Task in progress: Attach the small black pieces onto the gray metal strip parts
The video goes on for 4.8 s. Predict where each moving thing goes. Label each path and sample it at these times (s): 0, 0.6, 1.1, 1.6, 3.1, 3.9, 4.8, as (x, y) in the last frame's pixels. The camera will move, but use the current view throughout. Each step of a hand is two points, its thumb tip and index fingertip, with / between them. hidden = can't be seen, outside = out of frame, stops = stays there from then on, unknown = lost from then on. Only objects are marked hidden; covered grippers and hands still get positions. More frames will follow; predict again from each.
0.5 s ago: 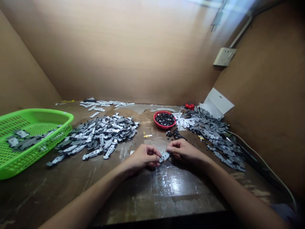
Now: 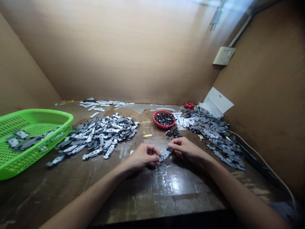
gray metal strip: (164, 155) (163, 150) (162, 149) (162, 149) (157, 153) (162, 151) (162, 150)
left hand: (161, 158)/(161, 156) (160, 149)/(157, 153) (159, 149)/(156, 153) (159, 149)/(156, 154) (158, 153)/(157, 157) stops
right hand: (170, 146)/(170, 151) (170, 144)/(173, 149) (191, 134)/(190, 134) (187, 138)/(185, 136) (163, 155)/(159, 154) (189, 124)/(186, 123) (182, 128)/(178, 124)

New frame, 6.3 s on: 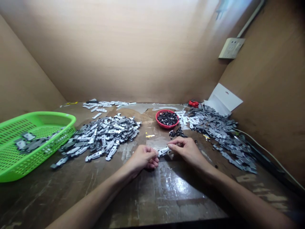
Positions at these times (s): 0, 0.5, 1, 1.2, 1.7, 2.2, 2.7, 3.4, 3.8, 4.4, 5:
gray metal strip: (163, 152) (164, 150) (163, 150) (161, 150) (161, 149) (165, 152) (158, 149) (146, 134) (147, 131) (148, 126) (148, 126)
small white plate: (163, 151) (164, 148) (163, 149) (161, 149) (161, 148) (165, 151) (158, 149) (146, 134) (147, 131) (148, 126) (148, 126)
left hand: (161, 152)/(159, 157) (161, 150)/(158, 155) (161, 150)/(157, 154) (161, 148)/(157, 149) (163, 151)/(162, 152) (166, 154)/(164, 155) (162, 157)/(162, 152) (144, 140)/(143, 137) (137, 134)/(136, 128) (155, 152)/(159, 146) (160, 157)/(164, 152)
right hand: (171, 146)/(168, 145) (171, 145)/(169, 147) (170, 145)/(171, 151) (167, 146)/(169, 151) (166, 149)/(167, 153) (169, 152)/(172, 156) (166, 151)/(168, 155) (167, 145)/(164, 146) (194, 128)/(189, 128) (202, 130)/(201, 125) (199, 126)/(196, 124)

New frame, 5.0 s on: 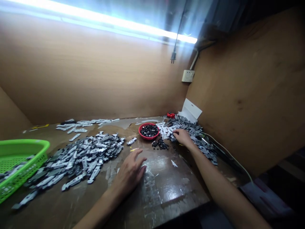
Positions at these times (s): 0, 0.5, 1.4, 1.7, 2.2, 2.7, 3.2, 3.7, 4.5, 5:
gray metal strip: hidden hidden (173, 135) (156, 147) (148, 150) (147, 149) (149, 147) (151, 145) (146, 147) (147, 154)
left hand: (144, 166)/(147, 161) (144, 166)/(148, 161) (148, 163)/(150, 157) (156, 154)/(156, 145) (150, 149)/(145, 148) (150, 150)/(145, 149) (149, 150)/(145, 148) (147, 145)/(145, 148) (143, 147)/(142, 152) (147, 152)/(146, 157)
right hand: (175, 134)/(173, 133) (170, 137)/(168, 137) (173, 136)/(173, 137) (160, 146)/(158, 145) (158, 147)/(157, 147) (154, 147)/(153, 148) (157, 141)/(157, 145) (157, 143)/(160, 147) (145, 166)/(142, 166) (151, 153)/(148, 152)

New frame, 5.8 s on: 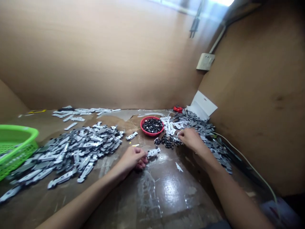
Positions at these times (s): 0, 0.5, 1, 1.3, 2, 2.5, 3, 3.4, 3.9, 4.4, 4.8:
gray metal strip: (153, 153) (154, 153) (154, 153) (153, 153) (153, 154) (153, 154) (152, 153) (152, 150) (153, 150) (144, 139) (125, 142)
small white plate: hidden hidden (176, 137) (164, 139) (154, 150) (153, 152) (152, 151) (152, 150) (153, 149) (144, 139) hidden
left hand: (149, 153)/(147, 158) (151, 153)/(147, 158) (150, 153)/(148, 159) (149, 154)/(147, 159) (150, 154)/(148, 159) (150, 154)/(148, 160) (149, 153)/(148, 159) (150, 151)/(148, 156) (151, 150)/(148, 155) (140, 142)/(140, 143) (149, 150)/(154, 157)
right hand: (181, 136)/(180, 138) (183, 139)/(182, 140) (179, 138)/(180, 138) (169, 137)/(165, 134) (160, 145)/(159, 147) (158, 147)/(158, 149) (159, 145)/(158, 146) (158, 147)/(157, 147) (159, 146)/(162, 150) (168, 133)/(165, 135) (180, 134)/(177, 132)

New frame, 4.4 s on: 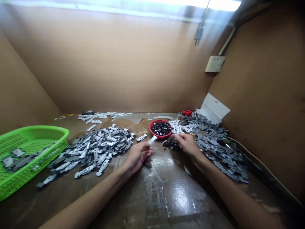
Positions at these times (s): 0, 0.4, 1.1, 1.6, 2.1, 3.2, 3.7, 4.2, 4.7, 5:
gray metal strip: (152, 141) (135, 143) stops
gray metal strip: hidden hidden hidden (193, 135) (183, 135) (163, 149) (164, 150) stops
left hand: (149, 143)/(149, 144) (156, 150)/(161, 157) (157, 154)/(166, 154) (156, 154)/(166, 154) (162, 156)/(163, 150) (160, 150)/(157, 155) (160, 151)/(158, 155) stops
right hand: (176, 136)/(173, 137) (188, 137)/(185, 135) (199, 136)/(195, 133) (194, 141)/(191, 136) (184, 141)/(179, 131) (185, 143)/(185, 143) (189, 137)/(189, 138) (181, 146)/(179, 145) (180, 140)/(180, 142) (175, 143)/(176, 143)

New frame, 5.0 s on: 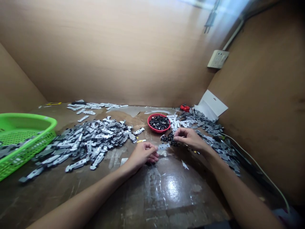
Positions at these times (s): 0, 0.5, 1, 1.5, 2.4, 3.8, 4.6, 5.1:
gray metal strip: (163, 147) (161, 148) (160, 147) (162, 148) (163, 149) (156, 150) (164, 149) (165, 149)
right hand: (175, 138)/(175, 138) (168, 148)/(168, 148) (168, 147)/(167, 147) (175, 136)/(174, 137) (177, 142)/(174, 142) (161, 151)/(160, 150) (189, 131)/(186, 130) (182, 132)/(181, 132)

